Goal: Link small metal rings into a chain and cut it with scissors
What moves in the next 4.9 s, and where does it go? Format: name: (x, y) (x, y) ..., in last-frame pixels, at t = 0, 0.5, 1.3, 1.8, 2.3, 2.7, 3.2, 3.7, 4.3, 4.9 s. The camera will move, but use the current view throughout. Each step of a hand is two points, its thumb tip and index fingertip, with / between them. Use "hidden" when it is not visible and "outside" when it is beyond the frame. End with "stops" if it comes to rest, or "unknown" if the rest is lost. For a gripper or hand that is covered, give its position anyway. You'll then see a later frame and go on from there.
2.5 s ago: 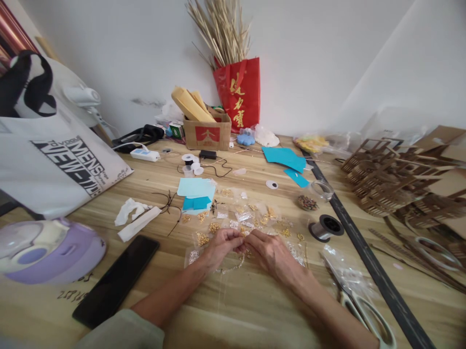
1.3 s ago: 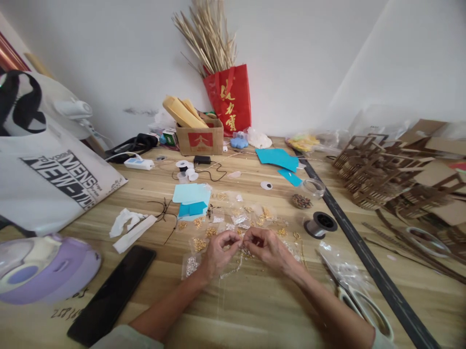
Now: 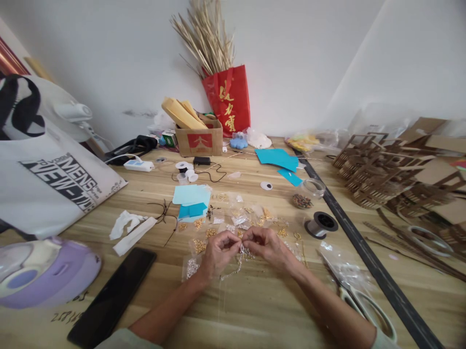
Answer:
left hand: (243, 244)/(240, 247) (244, 245)/(241, 248) (245, 244)/(241, 247) (240, 239)/(238, 241) (238, 234)/(236, 238) (238, 235)/(237, 240) (242, 244)/(240, 240) stops

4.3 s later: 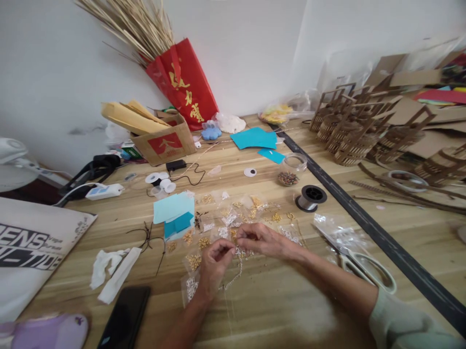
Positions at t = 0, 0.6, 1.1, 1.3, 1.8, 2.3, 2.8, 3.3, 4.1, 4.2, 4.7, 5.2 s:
left hand: (236, 249)/(235, 252) (238, 249)/(237, 248) (234, 246)/(235, 247) (232, 243)/(232, 252) (232, 246)/(231, 256) (231, 245)/(230, 256) (224, 239)/(228, 244) (233, 246)/(232, 247) (234, 247)/(232, 248) (234, 247)/(232, 248) (233, 246)/(231, 245) (232, 246)/(229, 246)
right hand: (239, 243)/(242, 250) (242, 247)/(243, 255) (244, 243)/(244, 251) (244, 245)/(245, 252) (242, 249)/(248, 256) (244, 249)/(248, 255) (237, 245)/(241, 252) (234, 246)/(239, 254) (232, 252)/(236, 253) stops

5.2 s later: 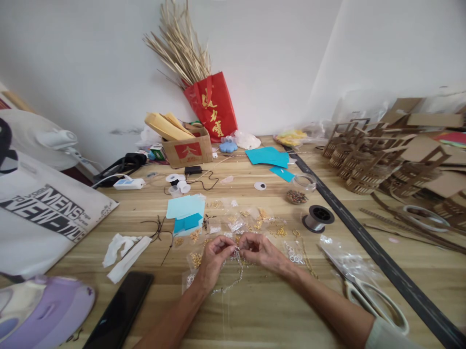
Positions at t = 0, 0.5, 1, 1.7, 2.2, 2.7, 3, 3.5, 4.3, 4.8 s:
white-handled scissors: (358, 286) (358, 286) (358, 286) (358, 286) (358, 286) (358, 286) (353, 289) (389, 292) (278, 285) (269, 279)
left hand: (236, 248)/(234, 247) (238, 249)/(235, 248) (238, 247)/(235, 247) (238, 246)/(238, 252) (231, 243)/(230, 246) (231, 244)/(230, 246) (234, 247)/(234, 246) (235, 250)/(235, 248) (235, 251)/(236, 253) (237, 253)/(238, 256)
right hand: (238, 253)/(242, 255) (239, 254)/(242, 255) (237, 254)/(239, 252) (239, 246)/(242, 248) (245, 257)/(245, 261) (319, 284)/(312, 282) (361, 296)/(350, 278) (399, 310)/(384, 286) (282, 316)/(264, 265) (267, 296)/(255, 265)

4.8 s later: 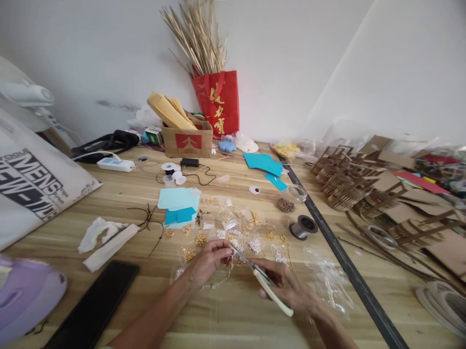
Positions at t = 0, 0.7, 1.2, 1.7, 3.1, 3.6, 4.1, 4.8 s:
thin metal ring chain: (229, 275) (231, 275) (229, 276) (229, 275) (219, 277) (220, 277) (218, 279) (214, 281)
white-handled scissors: (262, 277) (262, 277) (261, 276) (264, 274) (272, 317) stops
left hand: (234, 251)/(234, 254) (237, 259)/(237, 260) (237, 258)/(236, 260) (236, 254)/(234, 254) (233, 245)/(231, 245) (242, 256)/(239, 255) (238, 264)/(238, 258) (225, 267)/(229, 263)
right hand: (257, 293)/(246, 264) (256, 290)/(246, 264) (256, 288)/(245, 262) (258, 283)/(251, 258) (278, 321)/(272, 323) (245, 258)/(242, 262) (253, 259)/(250, 263) (255, 268)/(251, 274)

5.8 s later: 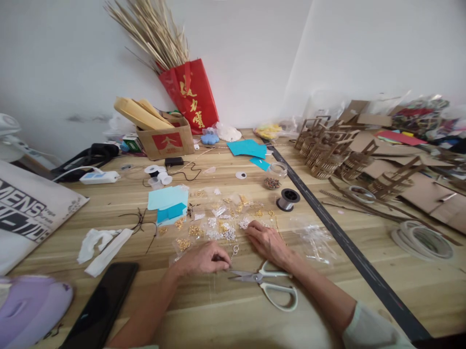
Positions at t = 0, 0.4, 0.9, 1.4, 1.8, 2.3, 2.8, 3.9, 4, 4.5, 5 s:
thin metal ring chain: (232, 257) (231, 260) (232, 259) (233, 259) (235, 260) (235, 255) (236, 253) (222, 268) (222, 268) (220, 267) (221, 278)
white-handled scissors: (265, 281) (265, 281) (265, 281) (265, 281) (265, 281) (265, 281) (262, 281) (272, 293) stops
left hand: (228, 268)/(232, 271) (228, 270)/(233, 274) (229, 266)/(231, 271) (230, 269)/(234, 275) (229, 270)/(236, 275) (229, 265)/(235, 267) (230, 268)/(236, 270) (213, 261)/(216, 267) (204, 262)/(206, 266) (197, 278)/(198, 286) (193, 310)/(196, 318)
right hand: (250, 236)/(245, 237) (241, 250)/(236, 251) (245, 247)/(244, 253) (248, 244)/(249, 250) (244, 254)/(242, 256) (248, 245)/(247, 249) (247, 281)/(244, 271) (240, 256)/(238, 262) (241, 257)/(239, 261) (243, 251)/(239, 255) (244, 248)/(241, 251)

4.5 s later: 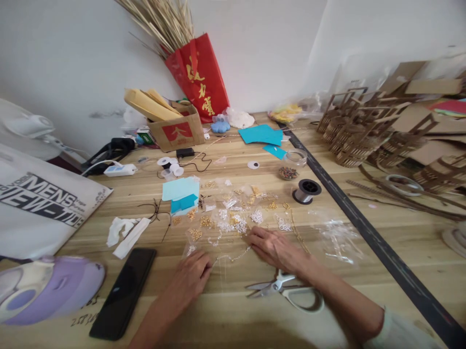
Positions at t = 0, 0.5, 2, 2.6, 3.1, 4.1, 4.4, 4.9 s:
thin metal ring chain: (231, 258) (232, 268) stops
left hand: (208, 267)/(209, 275) (205, 297)/(208, 304) (246, 256)/(255, 241) (241, 250)/(249, 236) (237, 246)/(247, 232) (239, 246)/(249, 233) (234, 239)/(244, 228) (238, 235)/(242, 236)
right hand: (254, 245)/(250, 247) (256, 241)/(252, 244) (267, 254)/(256, 245) (266, 243)/(260, 240) (260, 248)/(256, 247) (261, 244)/(256, 241) (263, 242)/(259, 239) (261, 237)/(261, 241)

